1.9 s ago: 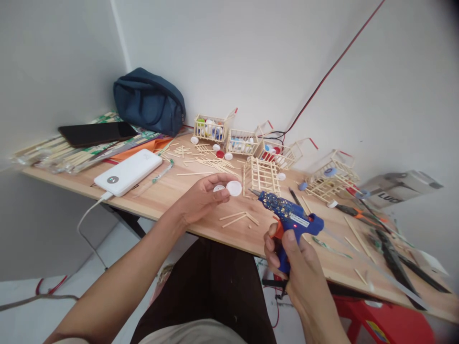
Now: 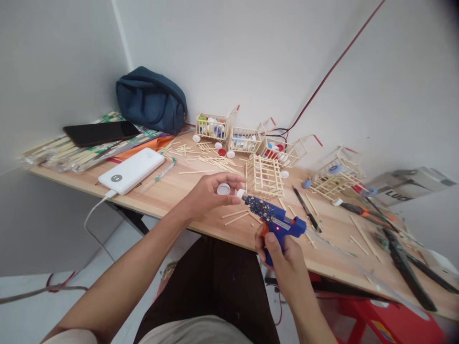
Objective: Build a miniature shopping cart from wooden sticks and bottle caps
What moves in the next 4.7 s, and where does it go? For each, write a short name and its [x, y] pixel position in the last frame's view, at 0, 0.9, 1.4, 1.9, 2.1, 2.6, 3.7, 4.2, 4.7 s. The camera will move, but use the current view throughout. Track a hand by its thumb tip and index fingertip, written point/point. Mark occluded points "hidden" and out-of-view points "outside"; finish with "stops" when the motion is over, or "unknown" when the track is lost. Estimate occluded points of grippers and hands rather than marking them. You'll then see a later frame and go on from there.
blue hot glue gun: [277, 219] [299, 214] [293, 217] [301, 219] [299, 220] [302, 221] [288, 227] stops
white bottle cap: [240, 193] [217, 183] stops
white bottle cap: [224, 189] [203, 174] [242, 192] [237, 200] [239, 195] [248, 188] [252, 194] stops
left hand: [243, 202]/[244, 184] [212, 176]/[214, 165] [239, 192]/[240, 190] [242, 203]/[244, 190] [244, 196]/[245, 191] [248, 190]/[248, 186] [250, 195]/[255, 187] stops
right hand: [267, 230]/[260, 242] [290, 224]/[278, 230] [281, 228]/[271, 237] [287, 231]/[275, 241] [291, 230]/[277, 242] [295, 234]/[282, 252] [274, 237]/[265, 241] [276, 239]/[269, 235] [274, 240]/[267, 235]

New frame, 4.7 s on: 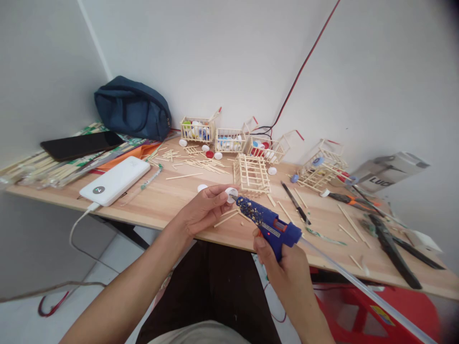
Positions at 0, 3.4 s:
left hand: [231, 195]/[238, 189] [227, 203]/[229, 195]
right hand: [258, 237]/[254, 234] [248, 239]/[248, 255]

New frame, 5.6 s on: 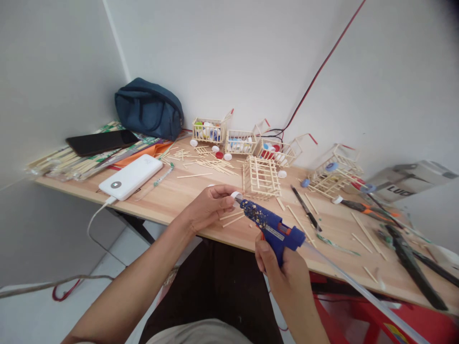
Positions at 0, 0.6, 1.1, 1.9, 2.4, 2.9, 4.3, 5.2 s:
blue hot glue gun: [273, 227] [300, 224] [296, 226] [281, 225] [278, 225] hidden [274, 223] [303, 223]
white bottle cap: [235, 196] [232, 193] [233, 192] [239, 196] [237, 197] [234, 198] [238, 197] [198, 178]
left hand: [238, 201]/[239, 195] [237, 200]/[233, 185] [238, 198]/[237, 192] [237, 199]/[242, 192] [236, 200]/[241, 193] [236, 204]/[237, 195] [242, 205]/[238, 194] [202, 181]/[202, 174]
right hand: [261, 241]/[256, 253] [291, 235]/[278, 236] [289, 236]/[275, 240] [266, 239]/[262, 255] [264, 239]/[264, 257] unknown

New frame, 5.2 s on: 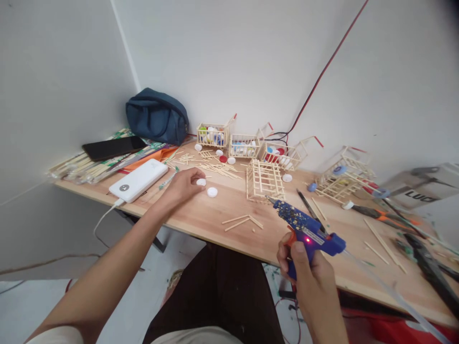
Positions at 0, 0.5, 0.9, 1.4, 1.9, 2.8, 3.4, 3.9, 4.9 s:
blue hot glue gun: [306, 228] [332, 235] [333, 231] [341, 235] [342, 236] [313, 238] [321, 241] [326, 238] [343, 222]
white bottle cap with green print: hidden hidden hidden hidden hidden [243, 196] [243, 196] [238, 191] [247, 154]
left hand: [205, 185]/[205, 178] [212, 148]/[217, 148] [233, 140]/[237, 140] [281, 150]/[286, 152] [288, 144]/[291, 144] [248, 201]/[249, 189] [241, 199]/[247, 188] [241, 199]/[240, 177] [253, 155]/[254, 156]
right hand: [294, 240]/[283, 250] [315, 242]/[303, 244] [318, 238]/[304, 241] [324, 240]/[310, 240] [329, 240]/[311, 241] [296, 250]/[281, 259] [305, 251]/[289, 256] [311, 247]/[294, 247] [331, 227]/[314, 229]

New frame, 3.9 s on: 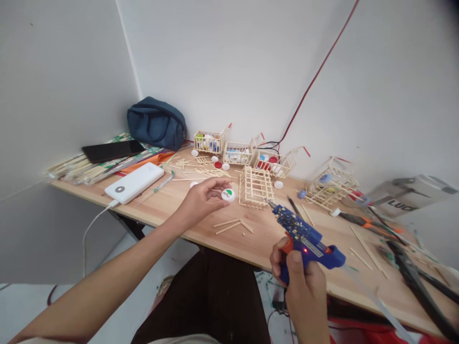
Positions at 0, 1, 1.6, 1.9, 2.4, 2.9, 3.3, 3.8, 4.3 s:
blue hot glue gun: [306, 240] [325, 227] [325, 231] stops
white bottle cap with green print: [228, 195] [239, 161] hidden hidden hidden hidden hidden hidden hidden
white bottle cap: hidden hidden hidden hidden hidden hidden hidden [293, 156] [287, 147]
left hand: [230, 203]/[230, 182] [244, 162]/[246, 163] [275, 156]/[278, 158] [276, 160]/[278, 159] [281, 152]/[281, 154] [274, 160]/[279, 162] [277, 162]/[279, 164] [293, 159]/[300, 158] [288, 150]/[289, 151]
right hand: [291, 248]/[278, 249] [314, 231]/[299, 234] [314, 236]/[298, 237] [315, 234]/[298, 237] [311, 234]/[295, 241] [311, 236]/[294, 242] [312, 236]/[295, 240] stops

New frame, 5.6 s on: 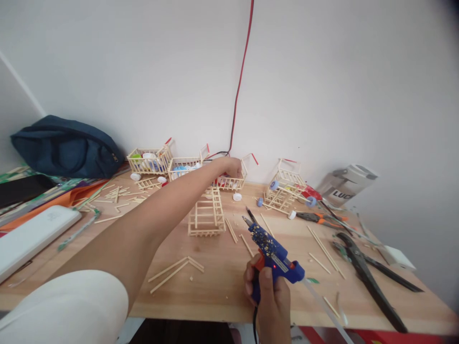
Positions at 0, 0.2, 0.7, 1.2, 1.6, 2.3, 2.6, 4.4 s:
blue hot glue gun: [274, 256] [274, 256] [275, 255] [273, 255] [259, 262] hidden hidden [187, 317]
white bottle cap: hidden hidden hidden [187, 169] [154, 212] [136, 262] [134, 263] [134, 280]
right hand: [265, 264]/[251, 268] [264, 264]/[252, 267] [263, 265]/[250, 270] [262, 266]/[253, 267] [243, 280]/[237, 276] unknown

